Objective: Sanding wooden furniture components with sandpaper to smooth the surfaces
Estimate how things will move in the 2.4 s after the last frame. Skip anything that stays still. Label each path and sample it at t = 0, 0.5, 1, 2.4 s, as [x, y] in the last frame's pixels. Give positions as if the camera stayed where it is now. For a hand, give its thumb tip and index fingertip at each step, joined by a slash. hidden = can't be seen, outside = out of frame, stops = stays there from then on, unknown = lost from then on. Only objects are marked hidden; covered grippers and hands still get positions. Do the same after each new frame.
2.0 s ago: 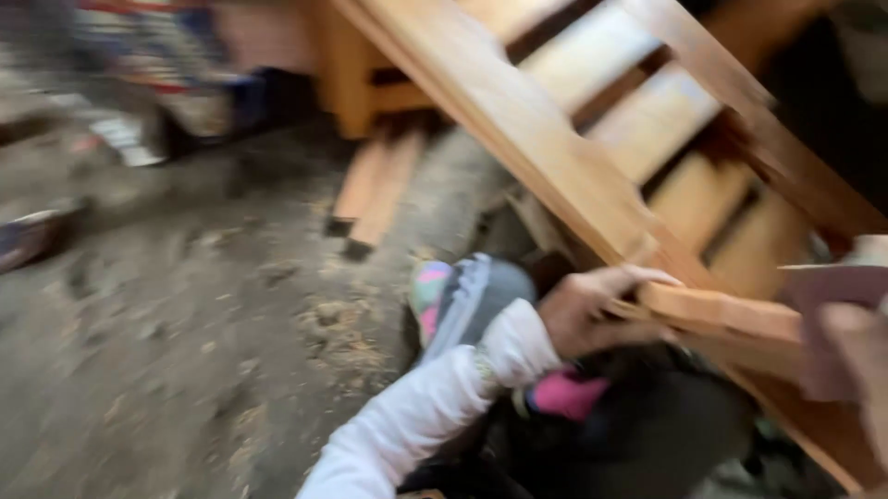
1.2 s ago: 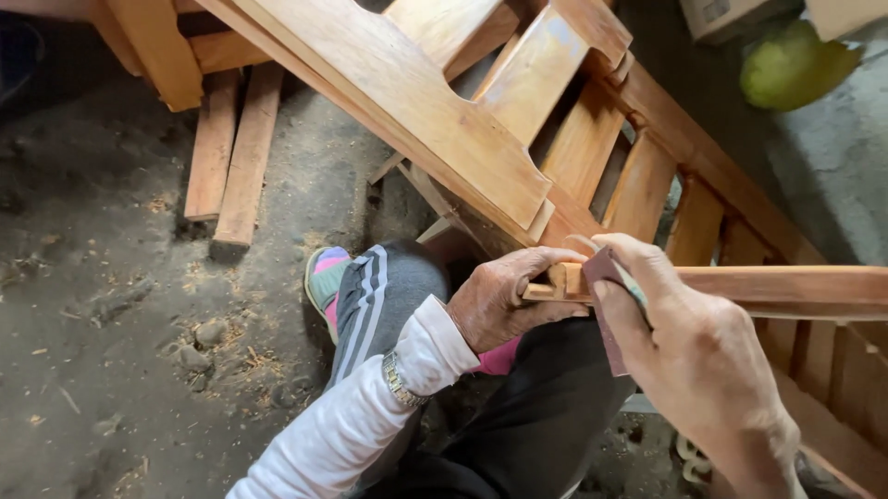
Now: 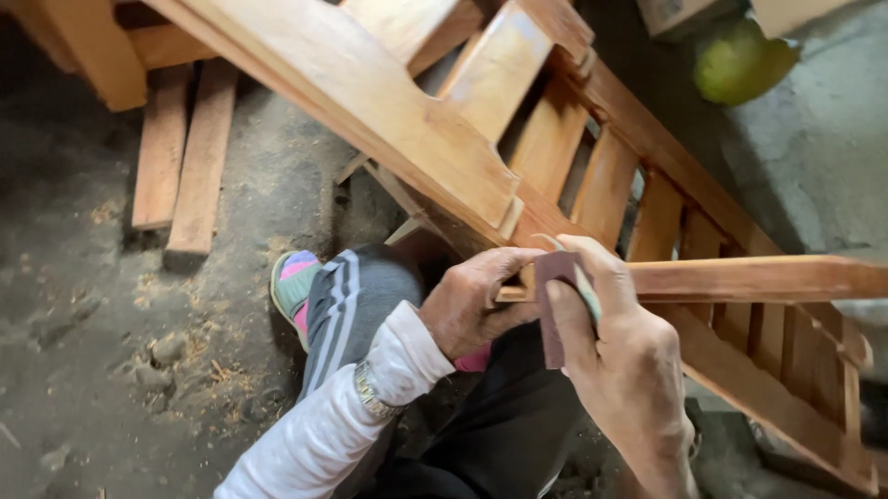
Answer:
folded maroon sandpaper: [562, 298] [573, 305] [587, 318] [736, 312]
left hand: [547, 312]/[551, 260] [549, 311]/[550, 263] [550, 314]/[550, 264] [565, 313]/[578, 285]
right hand: [572, 294]/[581, 244] [574, 300]/[575, 252] [578, 310]/[581, 261] [713, 303]/[705, 261]

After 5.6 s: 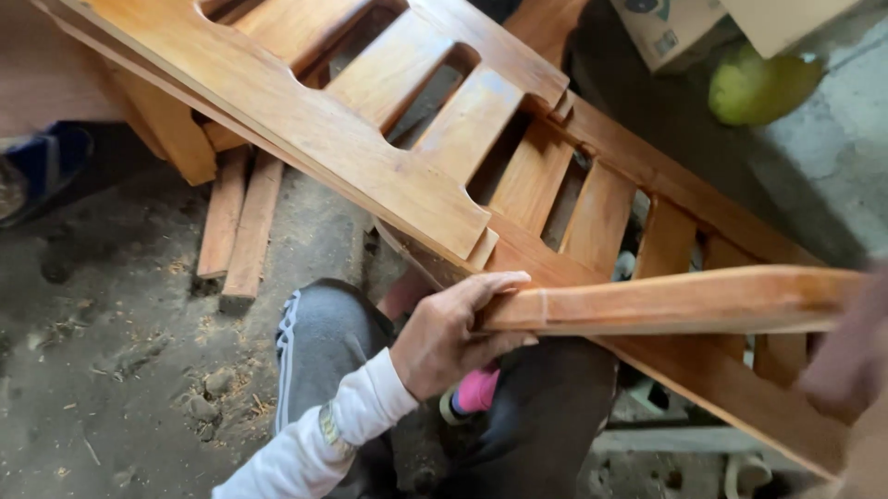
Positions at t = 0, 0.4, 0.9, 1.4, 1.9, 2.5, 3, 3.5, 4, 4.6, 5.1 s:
shaped wooden piece with tenon ends: [673, 302] [671, 295] [650, 292] [657, 297] [638, 305] [641, 306] [663, 304] [682, 302] [703, 309] [734, 299] [709, 344]
folded maroon sandpaper: hidden [650, 328] [575, 326] [617, 344] [671, 338] [668, 346] [570, 349] [579, 343] [623, 342] [696, 303] [845, 348]
left hand: [530, 345]/[522, 273] [517, 341]/[511, 286] [516, 337]/[509, 285] [517, 344]/[511, 291] [516, 346]/[509, 292] [517, 348]/[511, 296] [522, 351]/[515, 297] [522, 348]/[516, 293] [539, 349]/[535, 293] [581, 343]/[574, 290] [543, 344]/[547, 291]

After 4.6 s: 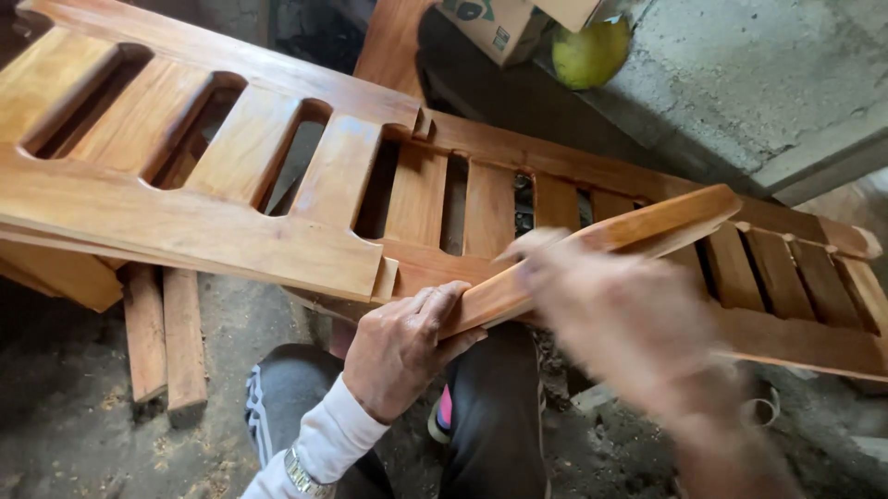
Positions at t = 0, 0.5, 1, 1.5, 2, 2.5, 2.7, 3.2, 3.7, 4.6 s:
shaped wooden piece with tenon ends: [583, 251] [575, 295] [557, 316] [543, 323] [531, 319] [538, 314] [543, 309] [546, 319] [556, 323] [550, 317]
folded maroon sandpaper: [534, 270] [633, 270] [700, 311] [593, 328] [582, 358] [605, 328] [557, 330] [523, 353] [523, 357] [574, 350]
left hand: [483, 331]/[461, 289] [449, 345]/[435, 299] [418, 354]/[413, 307] [520, 358]/[488, 303] [516, 345]/[485, 306] [513, 334]/[482, 301] [515, 340]/[481, 301] [518, 345]/[483, 309] [519, 349]/[488, 309] [513, 344]/[484, 307]
right hand: [532, 269]/[525, 238] [611, 297]/[587, 257] [708, 317]/[703, 294] [616, 310]/[610, 300] [597, 334]/[587, 323] [586, 322]/[594, 316] [574, 298]/[579, 299] [548, 352]/[568, 310] [545, 341]/[554, 317] [588, 330]/[593, 306]

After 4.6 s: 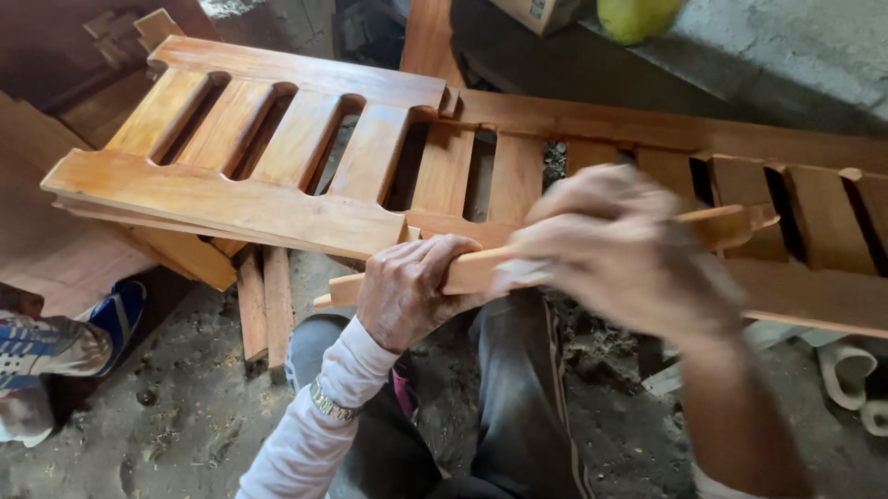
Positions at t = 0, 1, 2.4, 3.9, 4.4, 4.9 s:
shaped wooden piece with tenon ends: [534, 261] [541, 259] [525, 264] [527, 272] [526, 263] [513, 240]
folded maroon sandpaper: [522, 274] [507, 289] [507, 261] hidden hidden hidden
left hand: [499, 286]/[471, 253] [497, 288]/[472, 249] [497, 283]/[469, 252] [495, 295]/[467, 259] [502, 293]/[469, 255] [515, 273]/[477, 242]
right hand: [536, 257]/[537, 233] [535, 261]/[536, 242] [515, 255]/[522, 231] unknown

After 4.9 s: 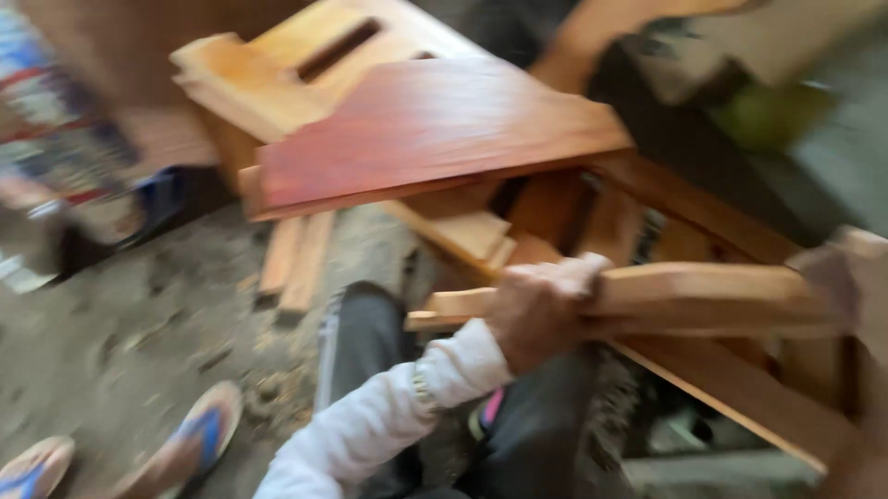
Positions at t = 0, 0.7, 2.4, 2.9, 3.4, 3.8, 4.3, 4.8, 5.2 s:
shaped wooden piece with tenon ends: [645, 299] [648, 294] hidden hidden [543, 283] [712, 315] [728, 332] [728, 339] [714, 340]
folded maroon sandpaper: hidden [815, 254] hidden hidden hidden [842, 242] [880, 293] [866, 309] [847, 308]
left hand: [633, 331]/[604, 286] [602, 301]/[591, 271] unknown

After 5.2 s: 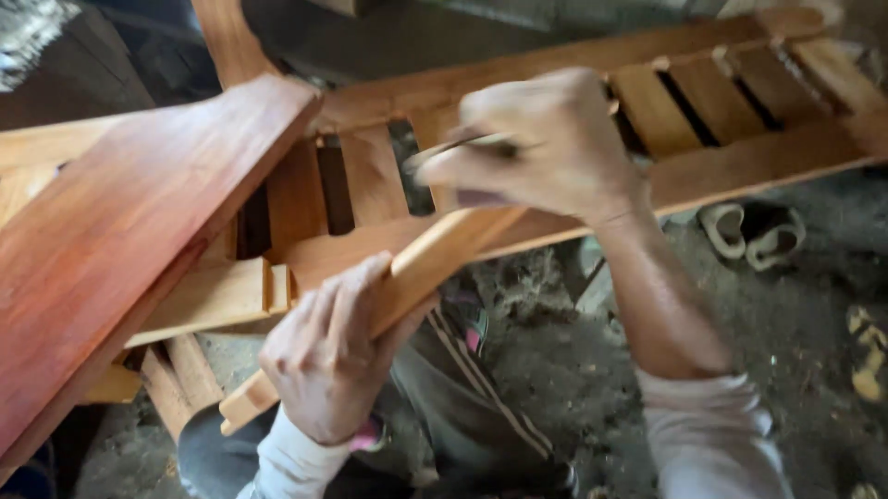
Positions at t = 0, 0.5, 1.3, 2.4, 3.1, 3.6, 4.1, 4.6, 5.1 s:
shaped wooden piece with tenon ends: [409, 281] [426, 266] [430, 271] [458, 268] [449, 271] [447, 270] [442, 269] stops
folded maroon sandpaper: [475, 166] [546, 136] [558, 144] [622, 148] [619, 158] [611, 153] [610, 181] [679, 137] [625, 162]
left hand: [430, 292]/[383, 258] [428, 304]/[387, 267] [431, 301]/[390, 268] [432, 327]/[394, 297] [440, 338]/[405, 308] [438, 336]/[404, 305] [433, 328]/[395, 295] [429, 330]/[396, 296] [427, 324]/[395, 289]
right hand: [424, 185]/[497, 165] [506, 125]/[533, 150] [526, 134]/[548, 152] [602, 142]/[629, 129] [599, 161]/[609, 149] [595, 161]/[605, 146] [592, 170]/[590, 154] [656, 133]/[667, 122] [615, 163]/[617, 149]

